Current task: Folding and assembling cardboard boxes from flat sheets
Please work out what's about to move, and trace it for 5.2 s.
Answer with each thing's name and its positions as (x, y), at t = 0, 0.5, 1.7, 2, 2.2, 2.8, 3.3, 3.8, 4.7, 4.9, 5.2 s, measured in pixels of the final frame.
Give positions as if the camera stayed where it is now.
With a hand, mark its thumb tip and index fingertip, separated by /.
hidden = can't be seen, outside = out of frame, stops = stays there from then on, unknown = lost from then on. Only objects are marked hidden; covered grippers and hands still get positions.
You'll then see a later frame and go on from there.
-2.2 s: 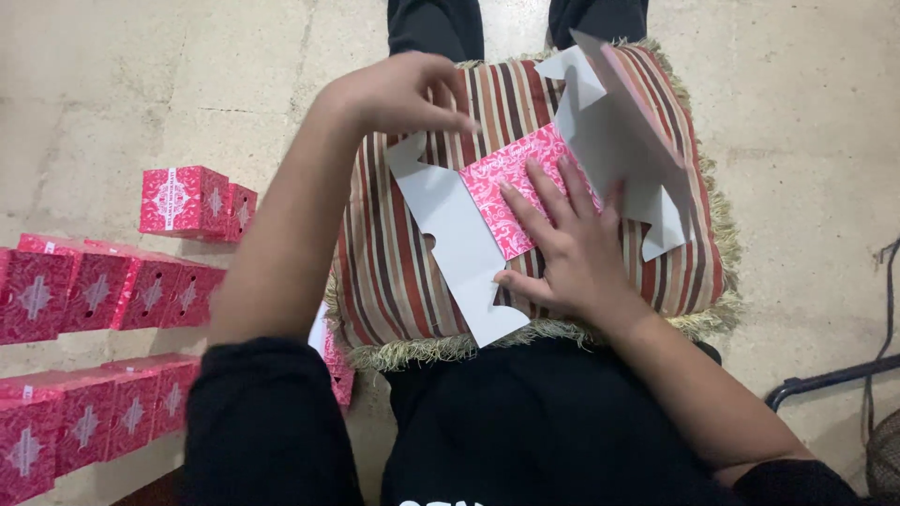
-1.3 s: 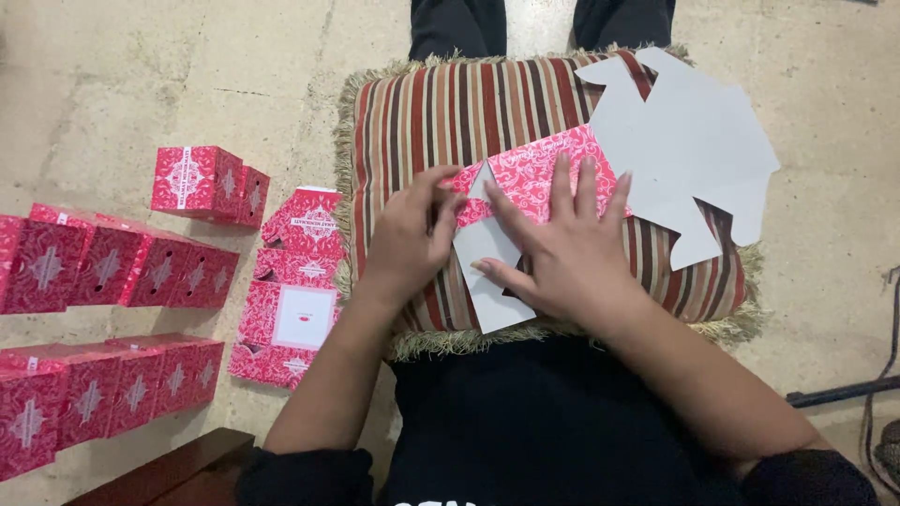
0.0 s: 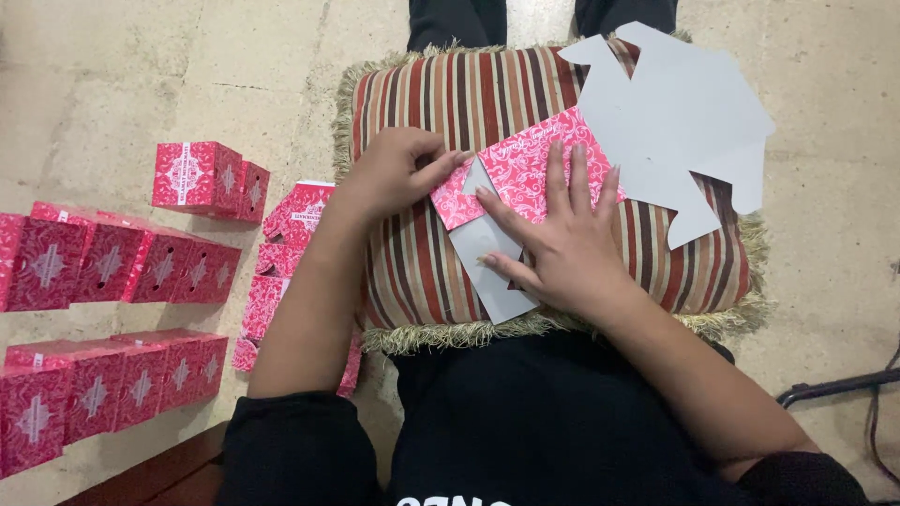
left hand: (465, 158)/(423, 177) (446, 155)/(409, 184) (475, 274)/(450, 197) (471, 222)/(442, 180) (473, 216)/(430, 175) (481, 227)/(433, 178) (501, 228)/(425, 161) (499, 232)/(411, 144) (454, 263)/(473, 258) (473, 239)/(479, 263) (493, 239)/(492, 233)
right hand: (480, 259)/(477, 183) (483, 260)/(479, 186) (540, 206)/(533, 166) (535, 217)/(549, 159) (510, 230)/(554, 157) (505, 225)/(549, 153) (522, 212)/(549, 153) (530, 209)/(547, 160) (533, 218)/(545, 170) (533, 220)/(546, 170) (537, 239)/(571, 169)

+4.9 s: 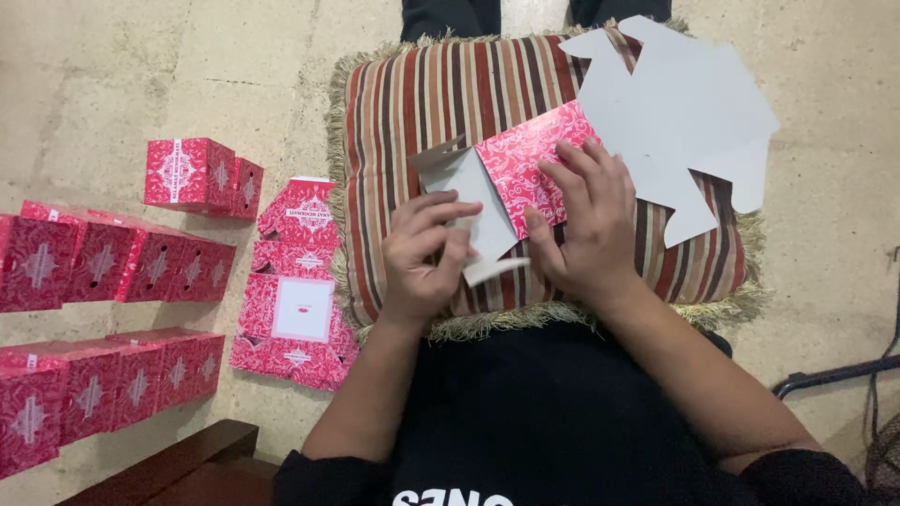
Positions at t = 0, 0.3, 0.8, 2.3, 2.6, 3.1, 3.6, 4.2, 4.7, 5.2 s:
pink patterned cardboard box blank: (591, 152) (604, 159) (618, 161) (586, 167) (587, 173) (574, 175) stops
left hand: (468, 233)/(475, 257) (489, 232)/(488, 226) (512, 240)/(513, 196) (528, 264)/(526, 163) (501, 267)/(514, 175) (505, 245)/(500, 189) (602, 247)/(622, 192) (589, 293)/(613, 223) (585, 297)/(604, 225) (619, 169)/(607, 75)
right hand: (529, 212)/(542, 162) (533, 232)/(567, 159) (556, 274)/(575, 194) (668, 294)/(707, 175) (661, 287)/(667, 214) (630, 200)/(674, 141) (626, 193)/(636, 188) (633, 206)/(639, 178) stops

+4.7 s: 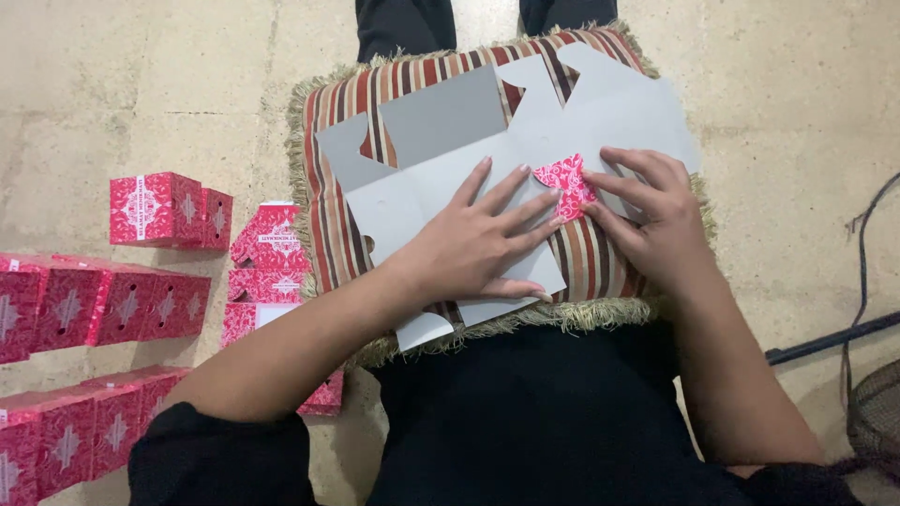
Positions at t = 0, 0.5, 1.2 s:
left hand: (546, 296)/(558, 224) (565, 169)/(545, 80) (568, 197)/(556, 183)
right hand: (585, 204)/(585, 174) (588, 205)/(586, 176) (581, 204)/(585, 134)

